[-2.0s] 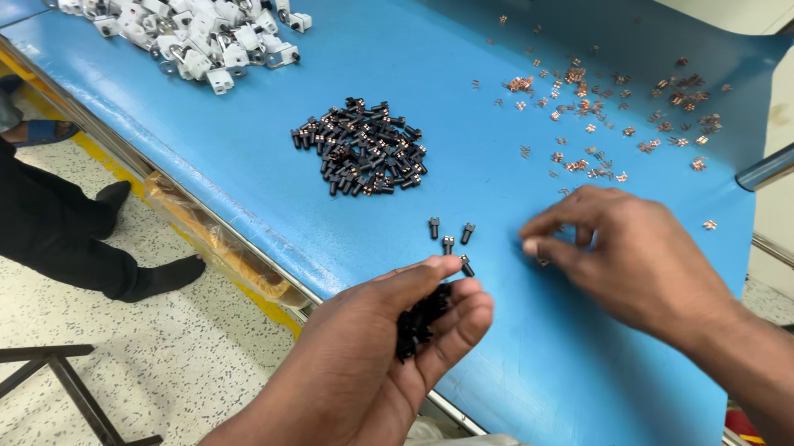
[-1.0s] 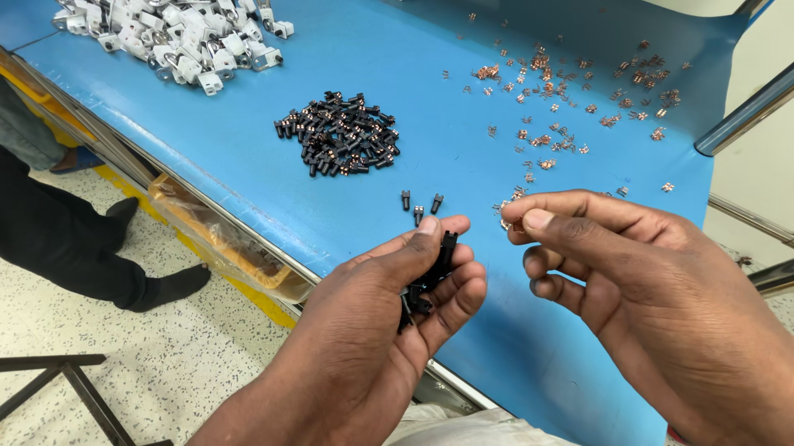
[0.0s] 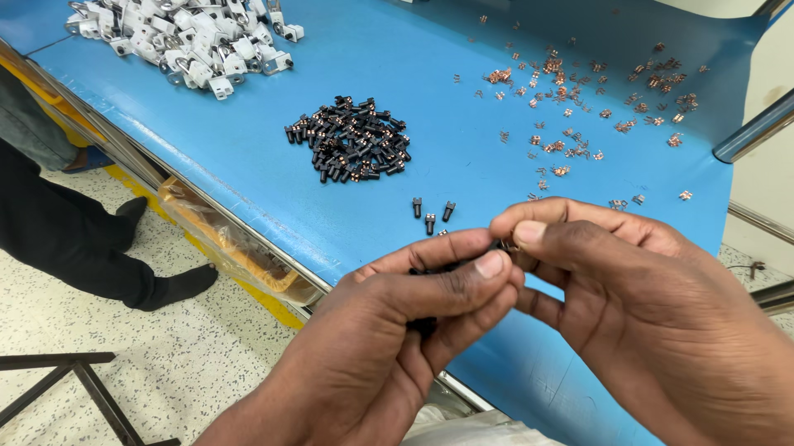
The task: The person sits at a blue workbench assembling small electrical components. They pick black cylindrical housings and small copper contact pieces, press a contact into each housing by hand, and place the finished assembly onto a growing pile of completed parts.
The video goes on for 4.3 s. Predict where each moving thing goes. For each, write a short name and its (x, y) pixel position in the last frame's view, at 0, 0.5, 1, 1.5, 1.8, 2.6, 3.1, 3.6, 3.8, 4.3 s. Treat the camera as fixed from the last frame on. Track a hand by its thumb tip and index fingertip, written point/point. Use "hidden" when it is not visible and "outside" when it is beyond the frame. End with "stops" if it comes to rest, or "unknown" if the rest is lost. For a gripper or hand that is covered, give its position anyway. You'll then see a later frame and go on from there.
handful of black housings: (422, 322) (402, 352) (379, 329) (399, 315) (420, 332) (419, 328) (384, 336) (400, 304) (406, 290) (443, 355)
black cylindrical housing: (495, 248) (485, 300) (445, 257) stops
black cylindrical housing: hidden hidden hidden hidden (476, 273) (504, 260) (485, 246) (471, 244) (465, 244) (445, 242)
black cylindrical housing: hidden hidden hidden hidden hidden hidden (411, 312) (455, 225) (466, 206) (543, 291)
small copper contact: hidden hidden hidden (530, 216) (520, 257) (510, 259) (488, 244) hidden hidden hidden
small copper contact: hidden hidden hidden hidden hidden hidden hidden (524, 228) (523, 209) (551, 273)
left hand: (472, 267)/(492, 249) (449, 305)/(457, 309) (406, 272)/(426, 276) (426, 249)/(442, 246) (455, 255)/(478, 261) (479, 255)/(509, 255) (401, 267)/(429, 284) (438, 242)/(454, 250) (443, 224)/(466, 233) (508, 282)/(543, 281)
right hand: (551, 228)/(512, 239) (501, 326)/(476, 294) (500, 242)/(502, 227) (545, 201)/(528, 214) (551, 253)/(536, 252) (518, 242)/(484, 257) (498, 258)/(496, 251) (541, 228)/(550, 237) (539, 202)/(534, 207) (579, 258)/(557, 266)

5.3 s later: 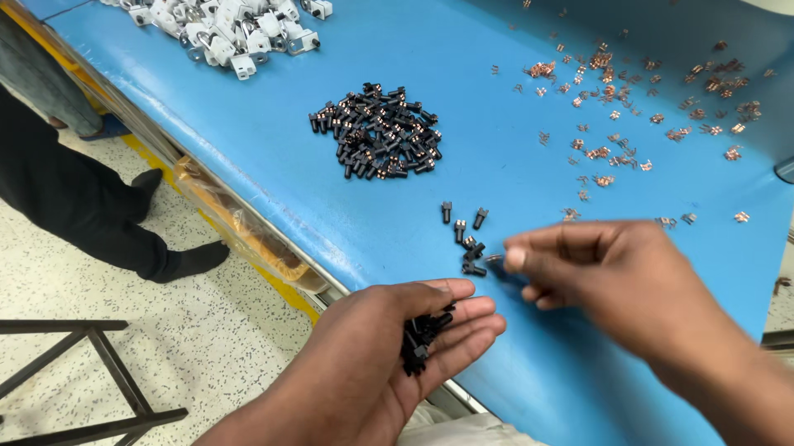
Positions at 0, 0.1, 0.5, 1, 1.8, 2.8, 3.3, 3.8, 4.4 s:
handful of black housings: (422, 339) (420, 335) (421, 320) (411, 343) (377, 325) (381, 334) hidden hidden hidden
black cylindrical housing: hidden hidden hidden hidden (428, 271) (437, 280) (459, 303) (448, 312) (466, 316)
left hand: (435, 290)/(470, 300) (435, 278)/(476, 281) (445, 253)/(485, 276) (450, 274)/(469, 285) (403, 249)/(418, 286) (417, 266)/(425, 288) (436, 291)/(442, 314) (423, 288)/(435, 323) (448, 283)/(458, 321)
right hand: (507, 247)/(503, 244) (567, 217)/(570, 213) (584, 186)/(584, 174) (589, 207)/(592, 200) (546, 141)/(560, 126) (592, 189)/(606, 171) (576, 169)/(591, 130) (516, 188)/(525, 177) (547, 210)/(559, 187)

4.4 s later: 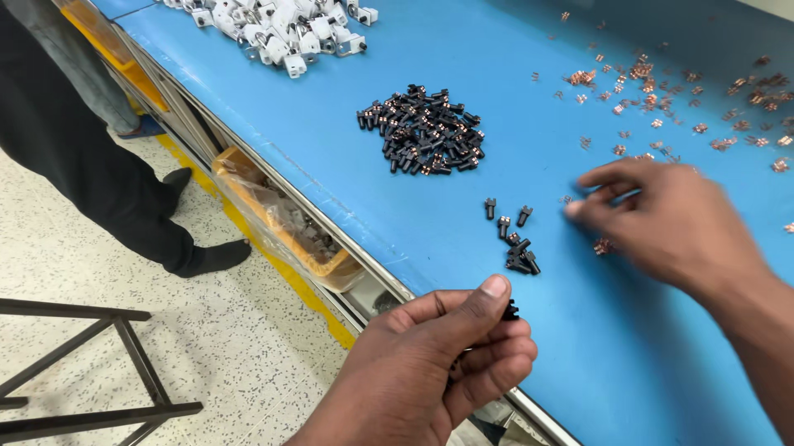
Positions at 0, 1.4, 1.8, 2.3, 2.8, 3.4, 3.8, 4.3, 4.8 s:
handful of black housings: hidden (442, 363) (533, 238) hidden hidden hidden hidden (498, 224) hidden
black cylindrical housing: (509, 311) (500, 326) hidden hidden hidden hidden hidden hidden hidden
small copper contact: hidden hidden (606, 156) (610, 206) (585, 210) (583, 223) (597, 222) (580, 244) hidden
left hand: (492, 278)/(500, 317) (477, 301)/(489, 307) (573, 188)/(570, 213) (578, 206)/(588, 219) (566, 211)/(567, 230) (562, 202)/(574, 231) (566, 220)/(585, 237) (556, 228)/(559, 239) (537, 246)/(542, 249)
right hand: (584, 216)/(596, 194) (594, 177)/(610, 156) (614, 174)/(624, 157) (636, 214)/(629, 205) (609, 221)/(597, 217) (602, 231)/(589, 224) (605, 233)/(598, 225) (592, 255)/(578, 244) (600, 307)/(622, 298)

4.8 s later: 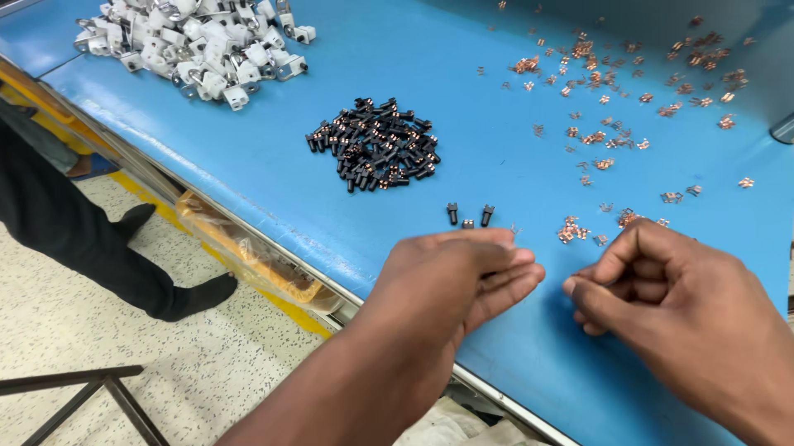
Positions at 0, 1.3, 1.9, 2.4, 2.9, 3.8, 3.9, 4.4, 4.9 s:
handful of black housings: hidden hidden hidden hidden hidden hidden (420, 254) (451, 281) (492, 316)
black housing with copper contact: (453, 213) (453, 213) (453, 213) (453, 213) (453, 213) (426, 190) hidden hidden hidden
black housing with copper contact: (486, 216) (486, 216) (486, 216) (486, 216) (486, 216) (455, 185) hidden hidden hidden
black housing with copper contact: (469, 229) (469, 229) (469, 229) hidden hidden (440, 197) hidden hidden hidden
black housing with copper contact: (483, 242) (483, 242) (483, 242) hidden hidden (450, 204) hidden hidden hidden
black cylindrical housing: (489, 266) (489, 266) (489, 266) hidden hidden (452, 207) hidden hidden hidden
black cylindrical housing: (488, 248) (488, 248) (488, 248) hidden hidden (455, 202) hidden hidden hidden
black cylindrical housing: (501, 261) (501, 261) (501, 261) hidden hidden (460, 207) hidden hidden hidden
black cylindrical housing: hidden (581, 248) (537, 264) hidden hidden hidden hidden hidden hidden
black cylindrical housing: hidden hidden hidden hidden hidden hidden hidden (550, 291) (549, 262)
small copper contact: hidden hidden (530, 220) (537, 208) (554, 245) hidden hidden hidden hidden
left hand: (504, 244)/(512, 244) (554, 230)/(568, 249) (453, 283)/(474, 289) (483, 226)/(505, 232) (511, 245)/(527, 257) (433, 213)/(448, 220) (418, 215)/(440, 222) (522, 270)/(537, 289) (521, 258)/(528, 271)
right hand: (581, 288)/(601, 276) (618, 254)/(610, 219) (554, 268)/(561, 262) (557, 214)/(559, 205) (596, 250)/(578, 236) (474, 196)/(477, 178) (469, 193)/(466, 172) (566, 305)/(556, 277) (617, 251)/(627, 249)

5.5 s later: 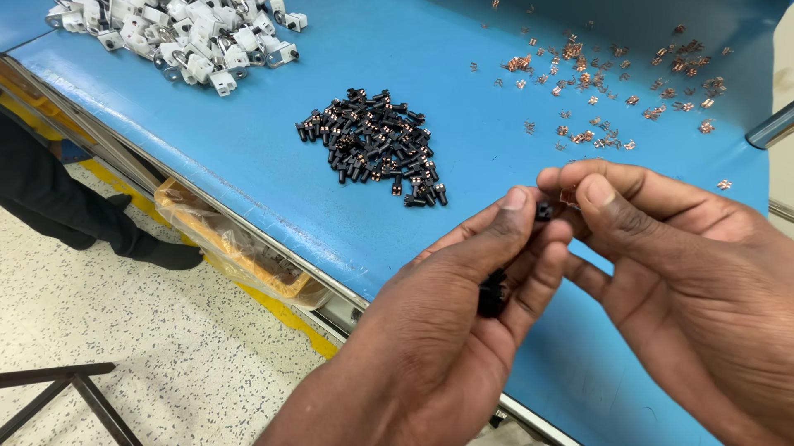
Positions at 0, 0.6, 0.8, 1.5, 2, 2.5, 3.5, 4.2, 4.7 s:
handful of black housings: (493, 294) (475, 312) (464, 308) (472, 299) (465, 336) hidden hidden (465, 287) (469, 279)
black cylindrical housing: (542, 212) (545, 224) (512, 218) (449, 182) stops
black cylindrical housing: hidden hidden hidden (475, 304) (521, 280) (546, 253) (474, 183) stops
black cylindrical housing: hidden hidden hidden hidden hidden hidden hidden (475, 250) (512, 210)
small copper contact: (569, 201) (551, 221) hidden hidden hidden hidden hidden hidden hidden
small copper contact: hidden hidden hidden hidden (565, 229) (556, 254) hidden hidden hidden
small copper contact: hidden hidden hidden hidden hidden hidden (558, 226) (592, 204) (530, 218)
left hand: (512, 205)/(543, 210) (518, 224)/(547, 221) (474, 228)/(496, 225) (477, 250)/(486, 225) (501, 279)/(509, 286) (535, 249)/(558, 245) (445, 246)/(459, 280) (457, 228)/(483, 229) (483, 205)/(503, 227)
right hand: (607, 189)/(553, 193) (555, 196)/(512, 216) (527, 227)/(509, 205) (506, 290)/(494, 280) (586, 243)/(590, 231) (604, 250)/(579, 253) (572, 223)/(569, 219) (614, 213)/(612, 208) (563, 218)/(552, 215)

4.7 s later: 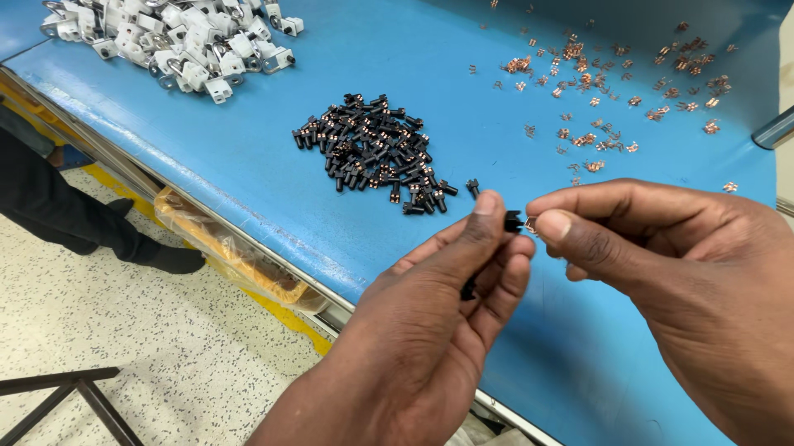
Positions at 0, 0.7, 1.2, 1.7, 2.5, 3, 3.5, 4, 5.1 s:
handful of black housings: (469, 289) (448, 335) hidden hidden hidden hidden hidden hidden hidden
black cylindrical housing: (511, 222) (498, 252) (467, 210) stops
black cylindrical housing: hidden hidden hidden (505, 261) (511, 221) (483, 153) (453, 210) (452, 294) (479, 245)
small copper contact: hidden hidden hidden hidden (575, 227) (533, 197) hidden hidden hidden
left hand: (482, 213)/(503, 234) (460, 272)/(475, 284) (447, 263)/(468, 278) (490, 250)/(501, 263) (490, 213)/(502, 219) (472, 179)/(509, 190) (450, 218)/(477, 239) (450, 279)/(476, 305) (573, 273)/(589, 270)
right hand: (565, 225)/(553, 221) (521, 243)/(520, 249) (564, 255)/(564, 242) (628, 205)/(603, 205) (610, 228)/(590, 223) (568, 188)/(553, 183) (534, 260)/(548, 248) (514, 342)/(520, 338) (699, 271)/(618, 271)

